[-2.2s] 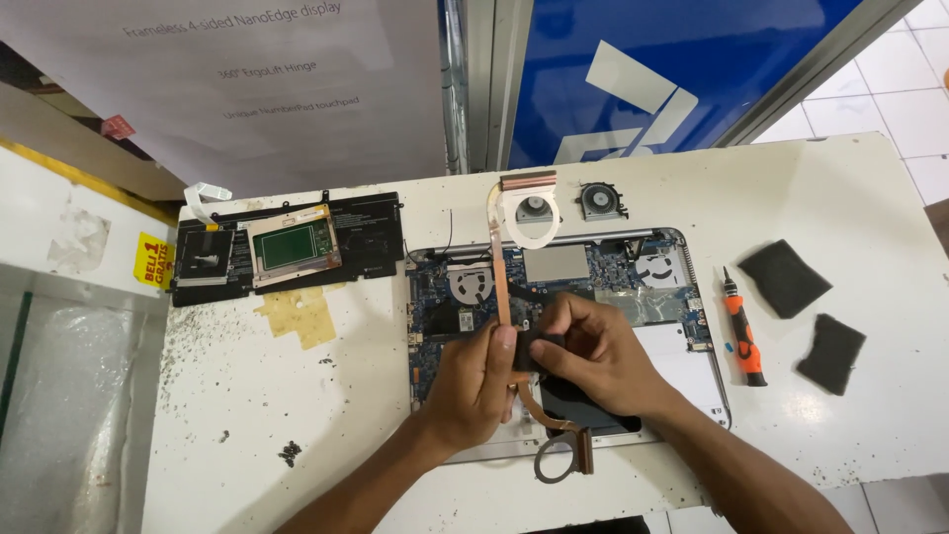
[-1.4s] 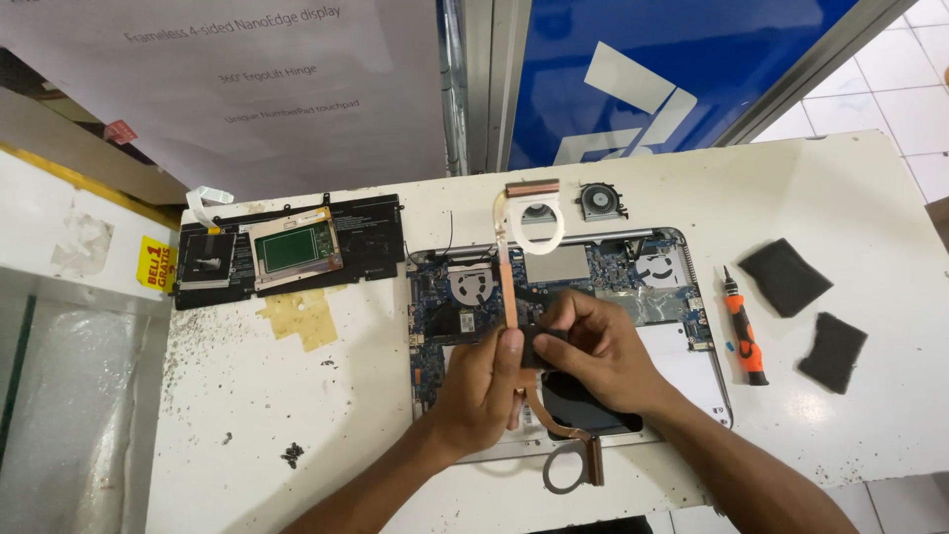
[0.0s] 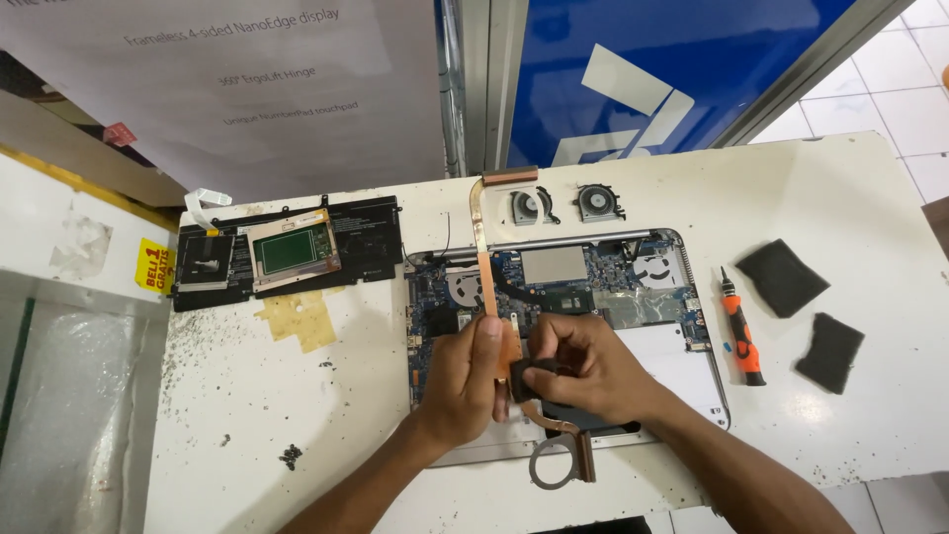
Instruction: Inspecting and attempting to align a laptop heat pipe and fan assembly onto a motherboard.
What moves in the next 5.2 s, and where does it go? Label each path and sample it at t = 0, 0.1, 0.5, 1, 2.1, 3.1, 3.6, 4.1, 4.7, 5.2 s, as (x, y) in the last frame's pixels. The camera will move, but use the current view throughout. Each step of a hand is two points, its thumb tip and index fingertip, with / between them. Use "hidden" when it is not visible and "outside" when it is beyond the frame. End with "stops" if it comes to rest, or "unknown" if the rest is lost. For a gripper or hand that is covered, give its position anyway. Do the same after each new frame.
small black sponge: (529, 380) (532, 368) (531, 376) (532, 375) (519, 381) (524, 390) (530, 388) (534, 394) (537, 410) (533, 400)
left hand: (494, 327)/(511, 365) (501, 334)/(528, 362) (500, 333)/(520, 371) (506, 335)/(523, 377) (489, 323)/(501, 366) (503, 341)/(519, 365) (504, 348)/(525, 357) (502, 353)/(516, 369) (496, 346)/(500, 385) (500, 358)/(519, 377)
right hand: (524, 371)/(559, 373) (529, 361)/(561, 363) (526, 369)/(562, 370) (525, 365)/(558, 368) (516, 379)/(546, 375) (509, 390)/(534, 398) (510, 386)/(547, 391) (516, 397)/(531, 398) (523, 401)/(523, 405) (508, 394)/(507, 420)

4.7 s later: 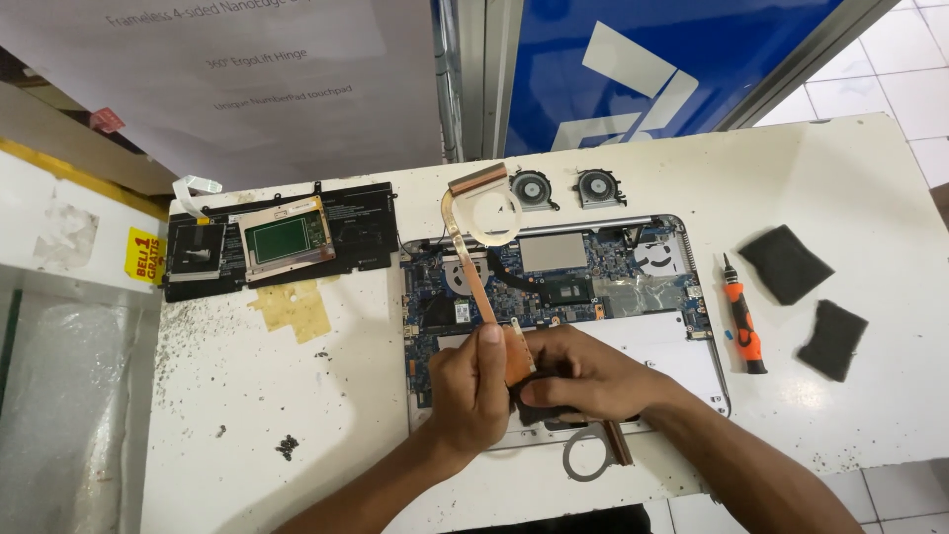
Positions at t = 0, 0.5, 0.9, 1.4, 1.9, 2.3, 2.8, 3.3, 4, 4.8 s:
copper heat pipe assembly: (512, 356) (510, 361) (514, 362) (513, 366) (519, 362) (521, 361) (518, 358) (490, 347) (500, 356) (532, 367)
small black sponge: (534, 402) (530, 392) (543, 393) (534, 393) (538, 393) (542, 395) (543, 391) (560, 327) (530, 360) (541, 319)
left hand: (492, 337)/(497, 376) (497, 349)/(516, 368) (491, 346)/(526, 369) (497, 359)/(524, 367) (502, 352)/(532, 371) (504, 349)/(534, 368) (505, 343)/(534, 371) (464, 320)/(492, 364) (483, 347)/(509, 372) (522, 348)/(536, 369)
right hand: (519, 393)/(520, 397) (505, 386)/(504, 412) (525, 391)/(517, 416) (511, 389)/(515, 417) (504, 367)/(512, 412) (509, 370)/(513, 411) (512, 376)/(514, 412) (554, 317)/(548, 330) (518, 373)/(522, 364) (535, 331)/(548, 318)

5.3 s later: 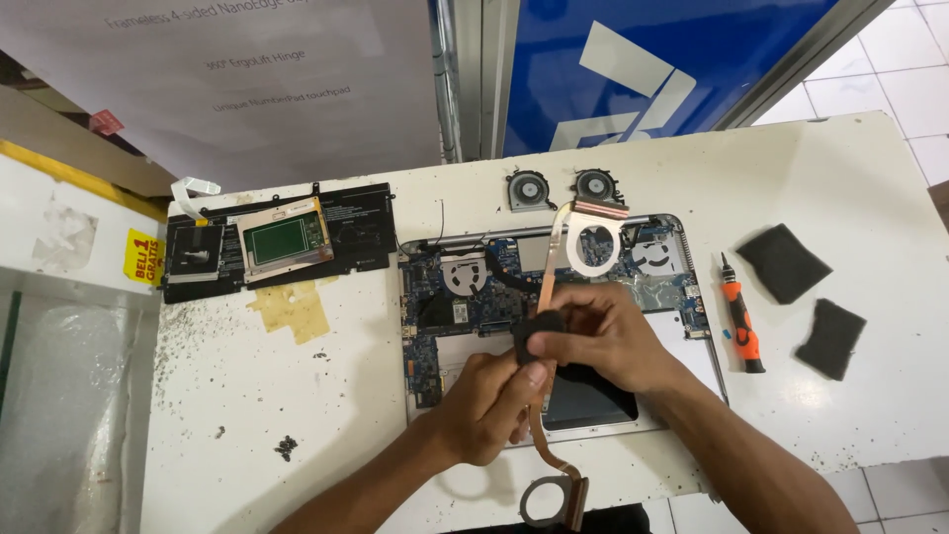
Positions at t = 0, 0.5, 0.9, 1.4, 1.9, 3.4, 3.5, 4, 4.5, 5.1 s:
copper heat pipe assembly: (537, 374) (538, 355) (541, 358) (547, 360) (534, 361) (509, 374) stops
small black sponge: (535, 332) (539, 294) (551, 280) (555, 278) (540, 318) (532, 297) (526, 313) (531, 318) (535, 319) (528, 334)
left hand: (538, 368)/(544, 394) (540, 360)/(549, 385) (542, 357)/(539, 401) (543, 366)/(563, 382) (534, 359)/(532, 392) (476, 341)/(543, 359) (479, 342)/(545, 349) (473, 347)/(552, 308) (479, 344)/(553, 311) (474, 350)/(549, 300)
right hand: (533, 349)/(538, 344) (540, 295)/(532, 332) (546, 284)/(529, 327) (551, 280)/(536, 334) (530, 334)/(541, 332) (527, 309)/(561, 347) (520, 323)/(550, 339) (528, 315)/(533, 324) (524, 326)/(530, 332) (520, 331)/(515, 320)

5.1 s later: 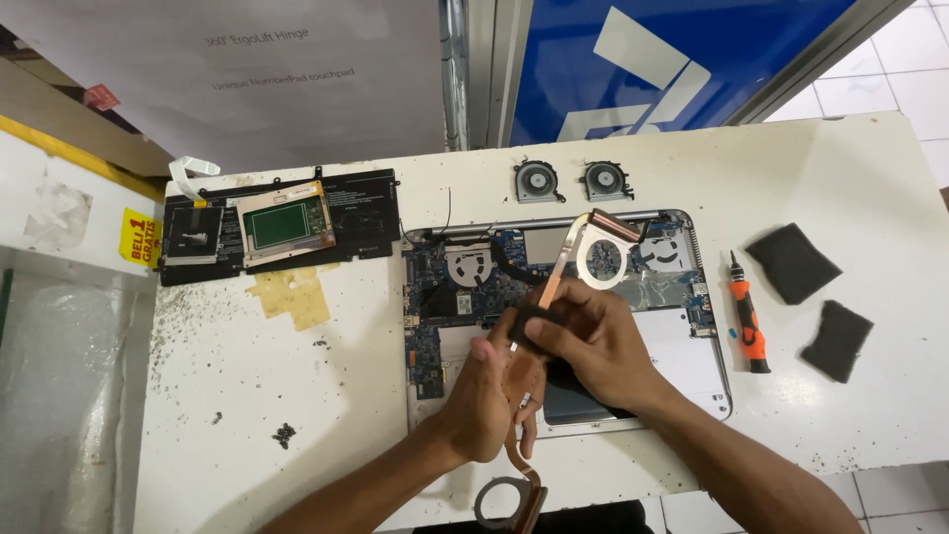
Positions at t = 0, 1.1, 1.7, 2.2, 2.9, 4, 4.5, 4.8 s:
copper heat pipe assembly: (522, 374) (518, 366) (513, 369) (531, 380) (539, 390) (527, 382) (511, 384) (506, 386)
small black sponge: (535, 329) (542, 318) (541, 311) (561, 285) (562, 279) (547, 300) (572, 302) (635, 244)
left hand: (483, 345)/(558, 294) (476, 337)/(560, 301) (472, 334)/(551, 335) (512, 342)/(558, 358) (533, 333)/(574, 372) (530, 321)/(557, 376) (512, 311)/(536, 338) (518, 323)/(540, 257)
right hand: (528, 326)/(523, 314) (526, 332)/(527, 315) (533, 322)/(542, 321) (551, 287)/(563, 341) (555, 294)/(585, 312) (537, 314)/(531, 293) (564, 310)/(569, 281) (622, 241)/(642, 238)

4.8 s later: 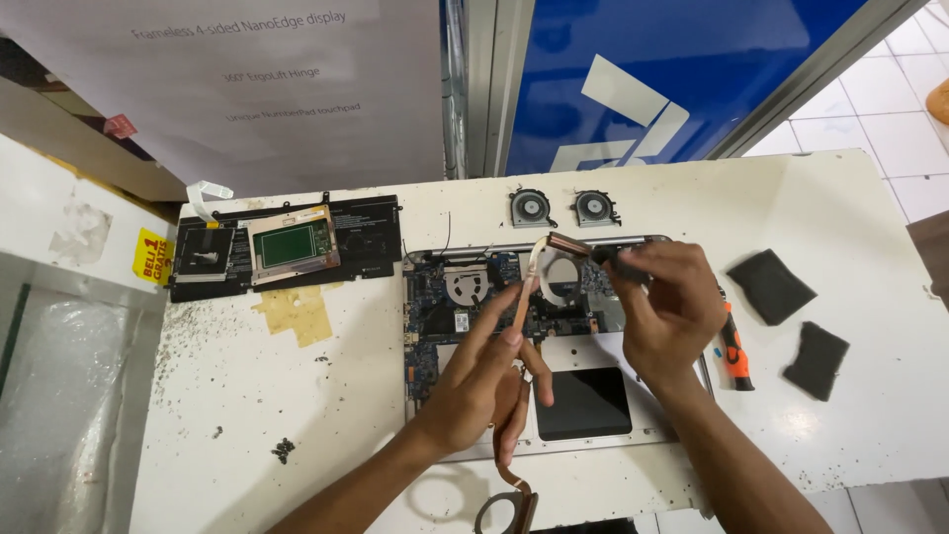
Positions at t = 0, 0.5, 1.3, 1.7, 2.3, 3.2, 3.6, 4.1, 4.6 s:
copper heat pipe assembly: (506, 393) (517, 396) (520, 390) (524, 390) (527, 402) (524, 398) (524, 395) (530, 395) (534, 401)
small black sponge: (623, 266) (557, 288) (552, 287) (548, 293) (567, 297) (555, 305) (569, 293) (564, 311) (584, 293)
left hand: (517, 333)/(537, 276) (533, 346)/(564, 303) (532, 345)/(557, 303) (535, 342)/(568, 360) (541, 351)/(583, 347) (550, 396)/(573, 315) (547, 392)/(557, 295) (551, 391)/(558, 297) (555, 403)/(569, 302)
right hand: (612, 263)/(629, 259) (571, 297)/(558, 284) (555, 303)/(553, 289) (555, 307)/(548, 297) (568, 317)/(566, 305) (564, 318)/(558, 308) (567, 305)/(570, 299) (566, 321)/(566, 318) (589, 283)/(589, 281)

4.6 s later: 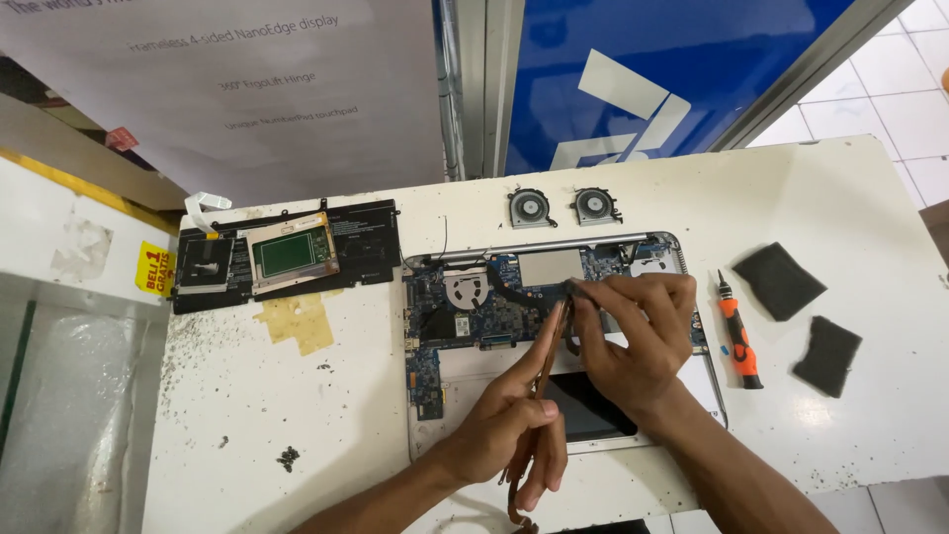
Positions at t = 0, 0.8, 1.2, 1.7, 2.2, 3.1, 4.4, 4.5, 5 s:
copper heat pipe assembly: (532, 408) (526, 406) (529, 407) (496, 398) (486, 398) (522, 392) (510, 394) (507, 395) (501, 397)
small black sponge: (580, 297) (563, 301) (552, 315) (530, 333) (584, 283) (581, 290) (565, 293) stops
left hand: (553, 409)/(566, 305) (547, 402)/(556, 299) (550, 399)/(551, 306) (521, 371)/(539, 284) (509, 365)/(519, 262) (533, 353)/(538, 281) (521, 341)/(527, 280) (519, 342)/(525, 277) (513, 335)/(522, 270)
right hand: (586, 286)/(585, 284) (569, 299)/(569, 297) (562, 315)/(560, 314) (547, 330)/(531, 336) (600, 278)/(604, 283) (576, 289)/(588, 272) (567, 291)/(554, 264) (565, 290)/(550, 262) (557, 296)/(548, 292)

